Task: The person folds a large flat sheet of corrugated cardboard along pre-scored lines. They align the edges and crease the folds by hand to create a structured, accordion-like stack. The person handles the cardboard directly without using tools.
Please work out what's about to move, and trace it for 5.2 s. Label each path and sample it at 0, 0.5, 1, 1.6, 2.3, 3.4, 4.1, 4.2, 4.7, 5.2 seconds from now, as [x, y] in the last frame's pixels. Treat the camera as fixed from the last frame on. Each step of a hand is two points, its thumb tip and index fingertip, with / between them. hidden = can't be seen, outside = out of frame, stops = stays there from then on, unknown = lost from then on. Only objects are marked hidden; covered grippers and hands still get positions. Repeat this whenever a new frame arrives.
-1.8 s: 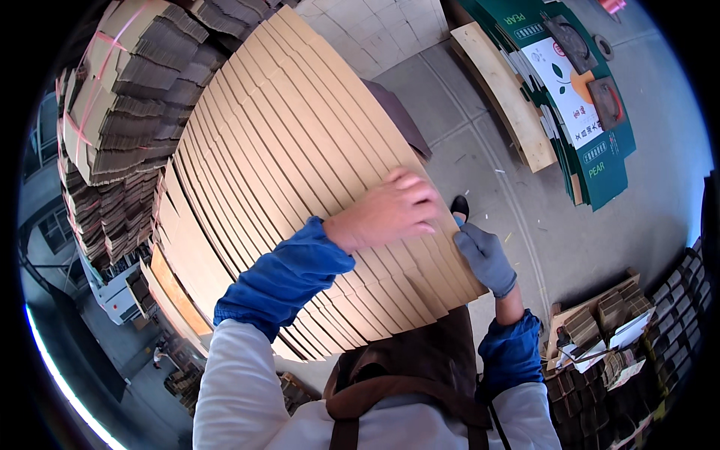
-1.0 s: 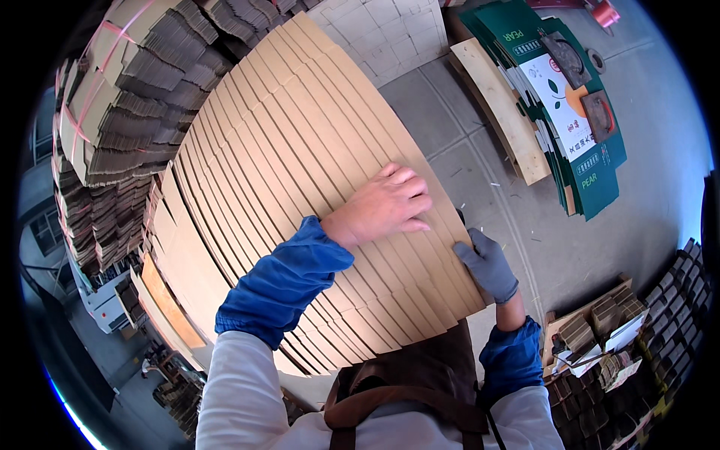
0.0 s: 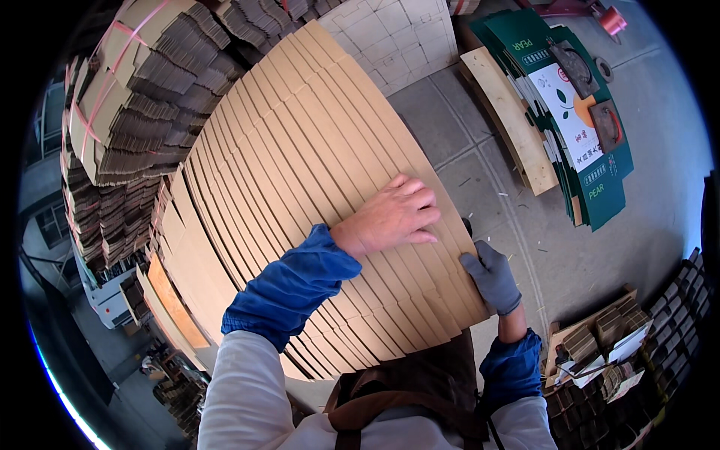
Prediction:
left hand: [432, 242]/[425, 222] [431, 244]/[426, 224] [408, 201]/[400, 181] [411, 199]/[399, 181] [407, 203]/[405, 185] [440, 275]/[442, 259] [410, 250]/[416, 230] [392, 236]/[396, 214] [401, 230]/[400, 210] [409, 233]/[406, 212]
right hand: [463, 256]/[473, 261] [463, 257]/[472, 258] [459, 244]/[465, 243] [450, 233]/[455, 231] [470, 247]/[470, 248] [462, 259]/[468, 254] [454, 255]/[473, 239] [436, 249]/[464, 218] [435, 244]/[462, 212] [441, 248]/[470, 212]

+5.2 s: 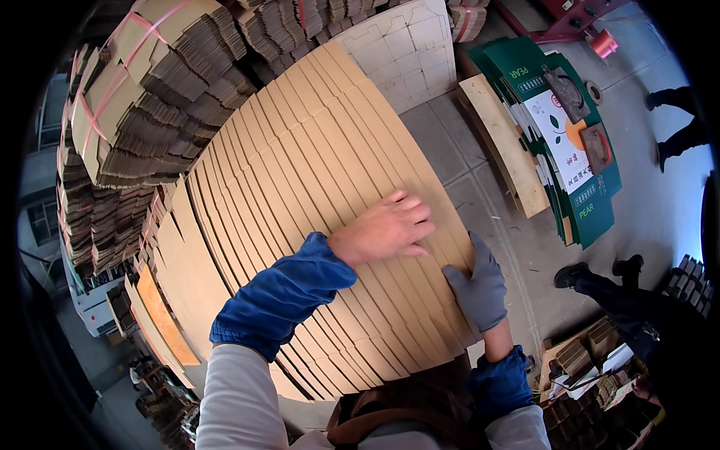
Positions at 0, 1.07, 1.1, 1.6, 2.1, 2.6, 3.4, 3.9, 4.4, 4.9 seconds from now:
fanned stack of brown cardboard sheets: [335, 225] [327, 225] [330, 225] [349, 232] [331, 221] [336, 219] [331, 218] [349, 243] [353, 244] [356, 245]
left hand: [420, 255]/[418, 235] [418, 257]/[413, 236] [417, 255]/[412, 234] [413, 261]/[411, 238] [388, 186]/[383, 163] [361, 131]/[344, 123] [337, 154]/[340, 138] [354, 185]/[359, 158] [350, 179]/[351, 155] [347, 176]/[348, 153]
right hand: [449, 269]/[476, 235] [448, 269]/[470, 235] [447, 268]/[469, 234] [477, 268]/[493, 242] [447, 310]/[456, 307] [449, 308]/[453, 308] [447, 302]/[456, 303] [445, 317]/[450, 316] [439, 323]/[443, 323] [439, 322]/[442, 319]

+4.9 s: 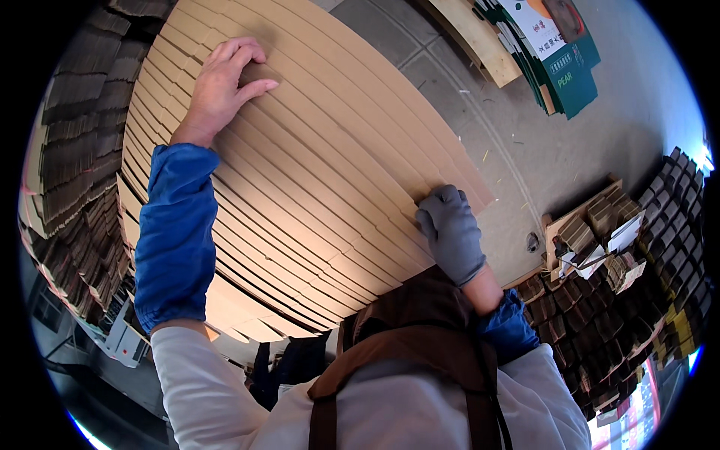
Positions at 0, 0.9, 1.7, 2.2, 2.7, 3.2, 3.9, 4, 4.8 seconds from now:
fanned stack of brown cardboard sheets: [295, 151] [287, 148] [280, 165] [254, 144] [252, 147] [266, 155] [257, 155] [257, 154] [261, 146]
left hand: [265, 82]/[257, 58] [269, 78]/[262, 58] [353, 176]/[351, 148] [351, 139]/[341, 119] [355, 142]/[341, 124] [349, 138]/[336, 119] [256, 71]/[251, 58] [213, 59]/[210, 47] [190, 53]/[187, 47]
right hand: [420, 213]/[423, 209] [419, 202]/[427, 199] [431, 168]/[452, 134] [386, 141]/[411, 81] [390, 144]/[414, 84] [383, 138]/[410, 79] [393, 188]/[401, 176] [396, 204]/[404, 195] [400, 205]/[403, 201]

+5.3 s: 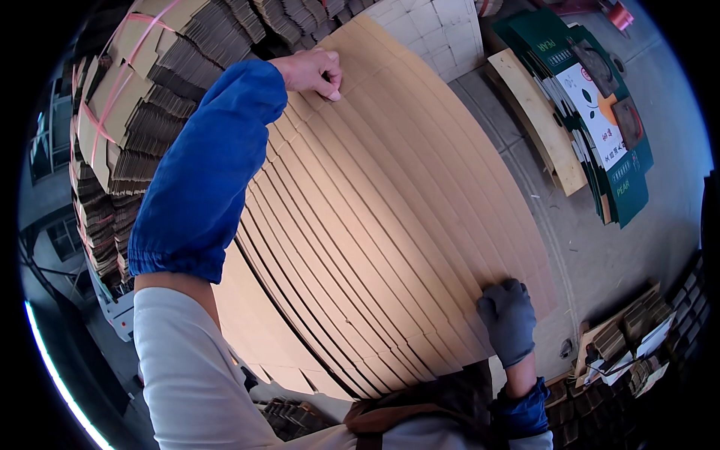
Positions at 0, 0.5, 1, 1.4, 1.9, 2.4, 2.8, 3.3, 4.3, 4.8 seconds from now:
fanned stack of brown cardboard sheets: [380, 211] [387, 219] [387, 218] [381, 212] [385, 219] [393, 228] [383, 216] [377, 211] [404, 233] [403, 234]
left hand: [332, 99]/[327, 92] [329, 95]/[321, 88] [332, 96]/[322, 89] [333, 97]/[326, 90] [335, 93]/[326, 84] [328, 90]/[319, 82] [328, 95]/[316, 88] [333, 95]/[321, 87] [433, 250]/[454, 207] [434, 250]/[454, 206]

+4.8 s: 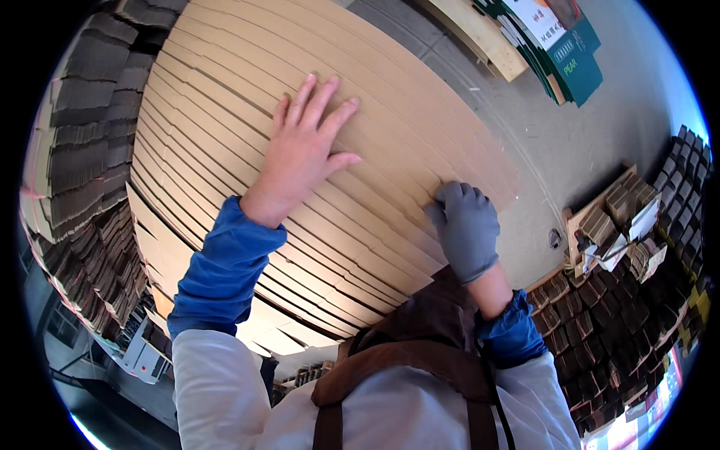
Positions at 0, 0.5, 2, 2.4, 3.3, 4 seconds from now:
fanned stack of brown cardboard sheets: [312, 151] [270, 150] [267, 144] [293, 157] [267, 154] [265, 151]
left hand: [352, 156]/[354, 102] [362, 171]/[359, 137] [361, 185]/[352, 154] [355, 180]/[350, 148] [349, 185]/[336, 161] [349, 188]/[337, 163]
right hand: [432, 204]/[444, 199] [396, 183]/[408, 178] [382, 149]/[376, 102] [387, 144]/[376, 100] [378, 163]/[380, 108] unknown

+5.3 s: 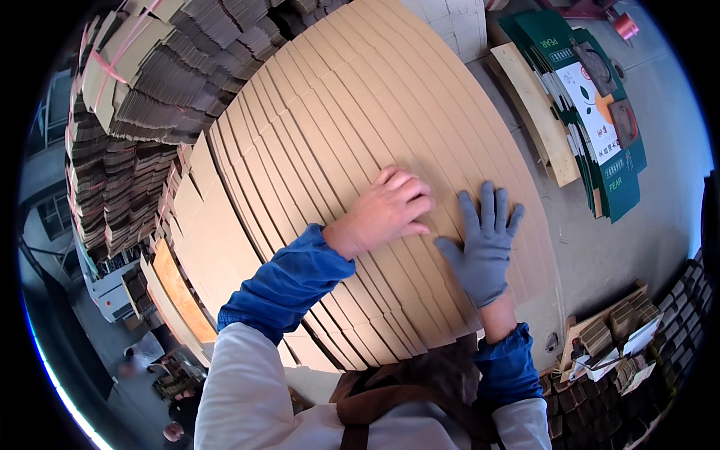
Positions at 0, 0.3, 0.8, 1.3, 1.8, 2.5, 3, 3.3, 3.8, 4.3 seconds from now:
fanned stack of brown cardboard sheets: [369, 182] [371, 202] [377, 210] [387, 205] [382, 201] [396, 205] [395, 203] [397, 203] [376, 196] [380, 214]
left hand: [424, 236]/[426, 214] [405, 239]/[410, 217] [428, 259]/[430, 251] [427, 260]/[428, 249] [385, 158]/[393, 146] [376, 152]/[372, 141] [376, 151]/[370, 139] [378, 149]/[371, 138] [397, 203]/[408, 178] [404, 238]/[410, 192]
right hand: [444, 239]/[466, 193] [444, 237]/[467, 192] [446, 232]/[468, 187] [475, 249]/[492, 219] [457, 281]/[464, 275] [450, 265]/[456, 265] [449, 264]/[456, 264] [449, 263]/[456, 264] [456, 260]/[470, 254] [473, 262]/[481, 261]

